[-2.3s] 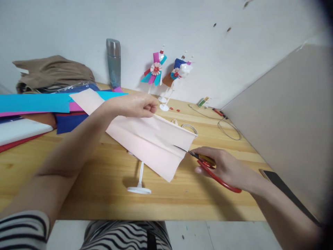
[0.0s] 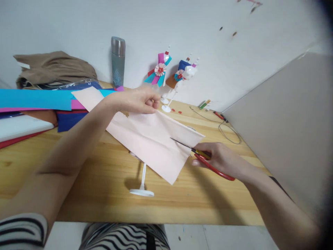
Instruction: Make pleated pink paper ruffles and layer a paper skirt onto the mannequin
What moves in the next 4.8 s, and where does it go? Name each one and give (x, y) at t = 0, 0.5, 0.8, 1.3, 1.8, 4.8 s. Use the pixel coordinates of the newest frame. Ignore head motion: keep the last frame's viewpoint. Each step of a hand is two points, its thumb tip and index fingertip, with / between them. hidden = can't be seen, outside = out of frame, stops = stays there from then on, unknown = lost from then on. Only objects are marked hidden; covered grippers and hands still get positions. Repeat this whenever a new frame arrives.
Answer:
red-handled scissors: (200, 156) (196, 153) (193, 152) (189, 149) (192, 150) (183, 140)

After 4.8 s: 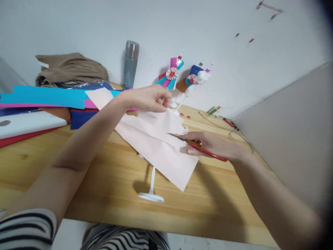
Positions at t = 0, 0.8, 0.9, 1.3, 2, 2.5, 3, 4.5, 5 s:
red-handled scissors: (196, 145) (191, 143) (189, 142) (183, 139) (181, 136) (174, 133) (173, 132) hidden (202, 173)
short pale pink paper strip: hidden hidden hidden hidden hidden hidden hidden (158, 93) (173, 118)
left hand: (164, 112)/(163, 111) (164, 112)/(165, 113) (164, 112)/(165, 112) (166, 111)/(167, 111) (163, 107)/(165, 108) (164, 108)/(165, 109) (163, 106)/(164, 106) (161, 80)/(159, 81) (176, 114)/(169, 113)

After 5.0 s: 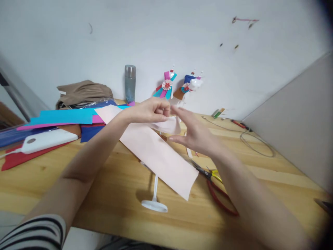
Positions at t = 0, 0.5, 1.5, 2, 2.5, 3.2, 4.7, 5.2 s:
large pale pink paper sheet: (150, 148) (151, 149) (147, 147) (127, 95) (99, 115) (87, 120) stops
short pale pink paper strip: (168, 125) (164, 124) (179, 118) (201, 105) (198, 106) (181, 116) (168, 106) (167, 137)
white tape roll: (208, 146) (208, 146) (208, 146) (208, 146) (208, 146) (208, 146) (210, 148) (198, 126)
white tape backing strips: (189, 152) (189, 152) (189, 152) (189, 152) (189, 152) (189, 152) (189, 152) (187, 136)
left hand: (169, 121)/(164, 120) (126, 133)/(143, 126) (123, 125)/(130, 120) (91, 83)/(94, 78) (99, 120)/(99, 120) (179, 114)/(173, 112) (149, 83)/(148, 87) (170, 122)/(168, 119)
right hand: (168, 136)/(168, 113) (172, 129)/(177, 134) (188, 124)/(197, 130) (208, 113)/(209, 119) (204, 114)/(208, 121) (185, 123)/(184, 124) (201, 147)/(205, 143) (203, 132)/(205, 131)

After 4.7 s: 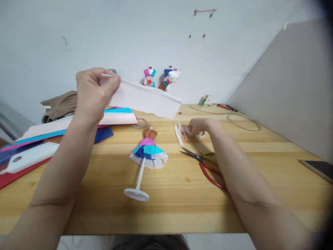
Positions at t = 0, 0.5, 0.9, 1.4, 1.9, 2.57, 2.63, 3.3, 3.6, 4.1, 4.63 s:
short pale pink paper strip: (143, 98) (146, 126) (151, 140) (158, 139) (169, 162) (163, 148) (163, 146) (162, 140) (161, 139) (162, 140) (162, 137)
white tape roll: (198, 133) (174, 112) (178, 102) (176, 108) (190, 89) (173, 101) (173, 102) (161, 105) stops
white tape backing strips: (180, 133) (166, 123) (163, 124) (163, 107) (184, 161) (202, 162) stops
left hand: (119, 79)/(119, 84) (144, 111)/(144, 110) (154, 122)/(155, 121) (161, 119)/(159, 119) (176, 152)/(177, 155) (167, 121)/(163, 119) (167, 116)/(162, 117) (165, 113)/(161, 86) (165, 111)/(155, 88) (166, 109)/(157, 92) (165, 107)/(160, 96)
right hand: (190, 134)/(193, 130) (179, 116)/(183, 116) (179, 109)/(184, 111) (177, 112)/(181, 114) (187, 96)/(196, 96) (183, 114)/(182, 114) (181, 114)/(181, 114) (168, 117)/(170, 120) (167, 117)/(168, 121) stops

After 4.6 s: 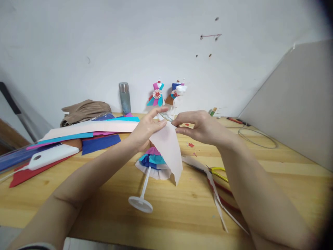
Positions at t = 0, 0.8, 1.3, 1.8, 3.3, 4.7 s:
short pale pink paper strip: (169, 148) (167, 147) (169, 149) (170, 145) (165, 133) (171, 138)
white tape roll: (168, 118) (174, 105) (170, 107) (158, 121) (156, 107) (159, 114)
left hand: (173, 120)/(168, 109) (169, 117)/(167, 122) (162, 110)/(160, 112) (162, 132)/(155, 133) (160, 118)/(154, 126) (161, 124)/(156, 130)
right hand: (174, 128)/(174, 132) (178, 115)/(174, 120) (175, 118)/(171, 122) (169, 124)/(168, 127) (165, 122)/(166, 127) (165, 126)/(165, 129)

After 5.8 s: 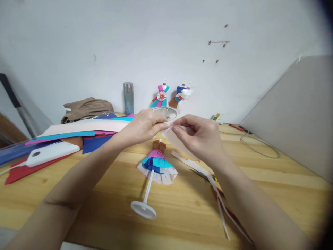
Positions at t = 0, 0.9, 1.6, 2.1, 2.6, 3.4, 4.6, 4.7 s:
short pale pink paper strip: (176, 140) (178, 141) (179, 138) (180, 139) (178, 139) (184, 133) (171, 138) (172, 139)
white tape roll: (164, 115) (166, 115) (164, 114) (165, 114) (167, 116) (172, 109) (168, 118) (167, 117)
left hand: (167, 125)/(161, 132) (171, 127)/(164, 134) (163, 123)/(153, 129) (165, 125)/(155, 131) (169, 125)/(159, 134) (179, 120)/(172, 122) (169, 126)/(164, 129) (168, 128)/(164, 133)
right hand: (174, 127)/(175, 131) (171, 124)/(182, 133) (177, 125)/(182, 130) (175, 127)/(177, 132) (175, 124)/(183, 129) (181, 119)/(183, 119) (175, 128)/(173, 130) (175, 128)/(171, 130)

